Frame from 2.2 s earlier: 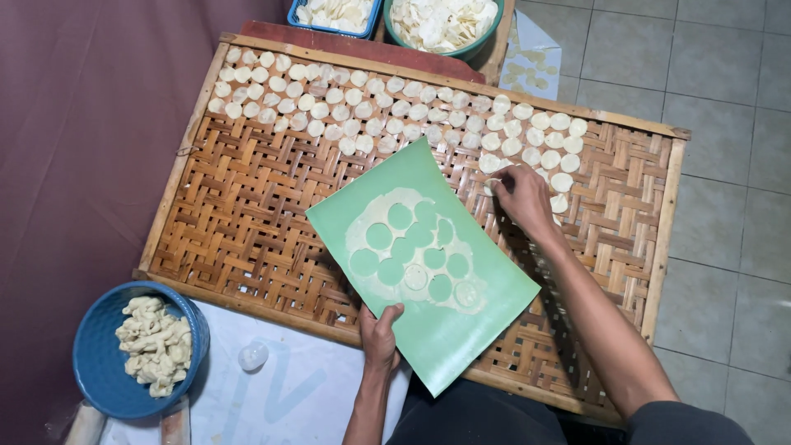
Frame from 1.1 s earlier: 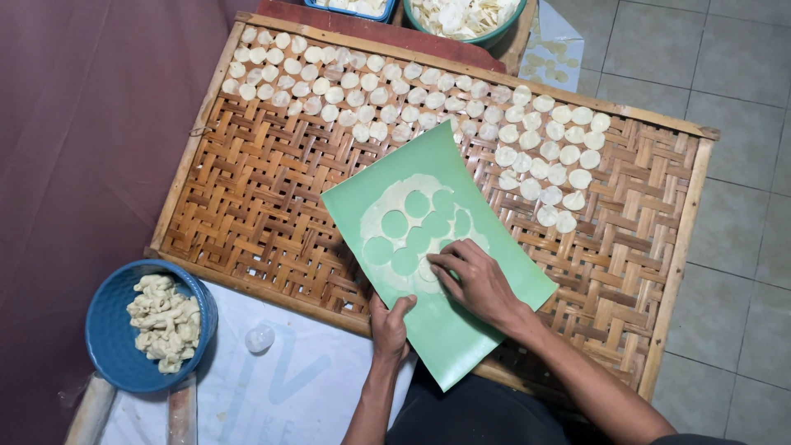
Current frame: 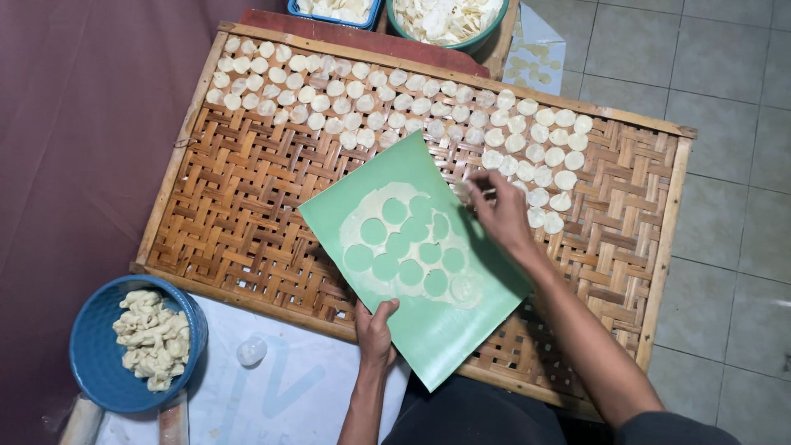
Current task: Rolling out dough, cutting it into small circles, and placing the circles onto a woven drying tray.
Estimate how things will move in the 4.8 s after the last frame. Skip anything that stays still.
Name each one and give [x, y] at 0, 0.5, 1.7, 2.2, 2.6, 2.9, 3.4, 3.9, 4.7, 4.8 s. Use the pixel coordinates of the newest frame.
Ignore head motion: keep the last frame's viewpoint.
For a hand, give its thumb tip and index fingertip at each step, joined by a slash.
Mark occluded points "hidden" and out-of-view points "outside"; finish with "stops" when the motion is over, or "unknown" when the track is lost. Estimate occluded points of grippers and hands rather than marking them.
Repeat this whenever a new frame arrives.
green plastic sheet: [418, 257] [416, 256] [395, 250] [400, 250] [401, 251] [402, 252] [407, 253] [408, 251] [403, 254] [421, 257]
rolled dough with circular cutouts: [409, 246] [407, 245] [387, 240] [391, 240] [394, 241] [399, 243] stops
small dough circle: [463, 192] [471, 158] stops
small dough circle: [463, 289] [462, 287] [450, 281] [453, 281] [456, 282] [514, 225] [520, 212] [513, 219] [554, 273] [554, 273]
right hand: [470, 189]/[469, 181] [474, 153]/[480, 149] [452, 282]/[457, 276] [451, 287]/[454, 268] [455, 285]/[453, 280] [517, 225]/[515, 219] [514, 213]/[515, 207] [518, 221]/[516, 213] [478, 241]/[477, 233] [436, 258]/[432, 246]

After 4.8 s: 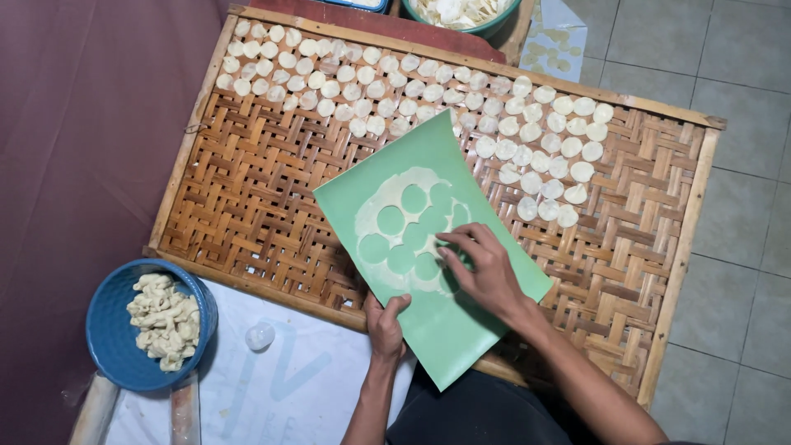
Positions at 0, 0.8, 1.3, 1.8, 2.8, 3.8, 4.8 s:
green plastic sheet: [430, 247] [391, 316] [332, 398] [323, 395] [277, 403] [271, 410] [268, 409]
small clear plastic cutter cup: [260, 336] [260, 336] [260, 336] [269, 354] [304, 344] [295, 411] outside
rolled dough with circular cutouts: [413, 231] [373, 304] [317, 393] [317, 384] [272, 423] [275, 422] [276, 415]
left hand: [412, 295]/[400, 279] [369, 360]/[358, 352] outside [352, 441]/[361, 433] outside outside outside
right hand: [445, 248]/[442, 236] [372, 291]/[361, 267] [308, 329]/[284, 310] [280, 337]/[286, 303] [327, 331]/[315, 310] [328, 390]/[309, 374] [341, 429]/[322, 414]

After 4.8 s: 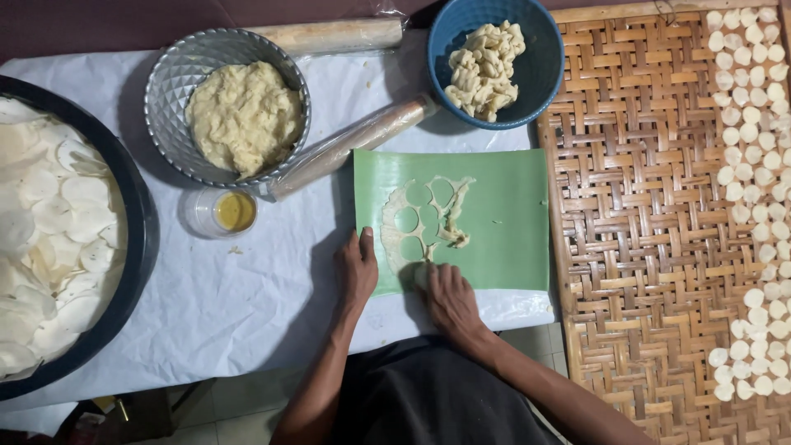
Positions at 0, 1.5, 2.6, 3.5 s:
green plastic sheet: [451, 221] [463, 212] [461, 220] [447, 241]
small clear plastic cutter cup: [425, 274] [416, 176] [454, 222] [515, 222]
rolled dough with circular cutouts: [421, 225] [448, 192] [441, 194] [435, 212]
left hand: [368, 232]/[370, 250] [379, 238]/[382, 249] [381, 245]/[379, 261] [365, 248]/[363, 253]
right hand: [428, 289]/[432, 265] [402, 183]/[429, 178] [457, 235]/[464, 227] [510, 229]/[525, 213]

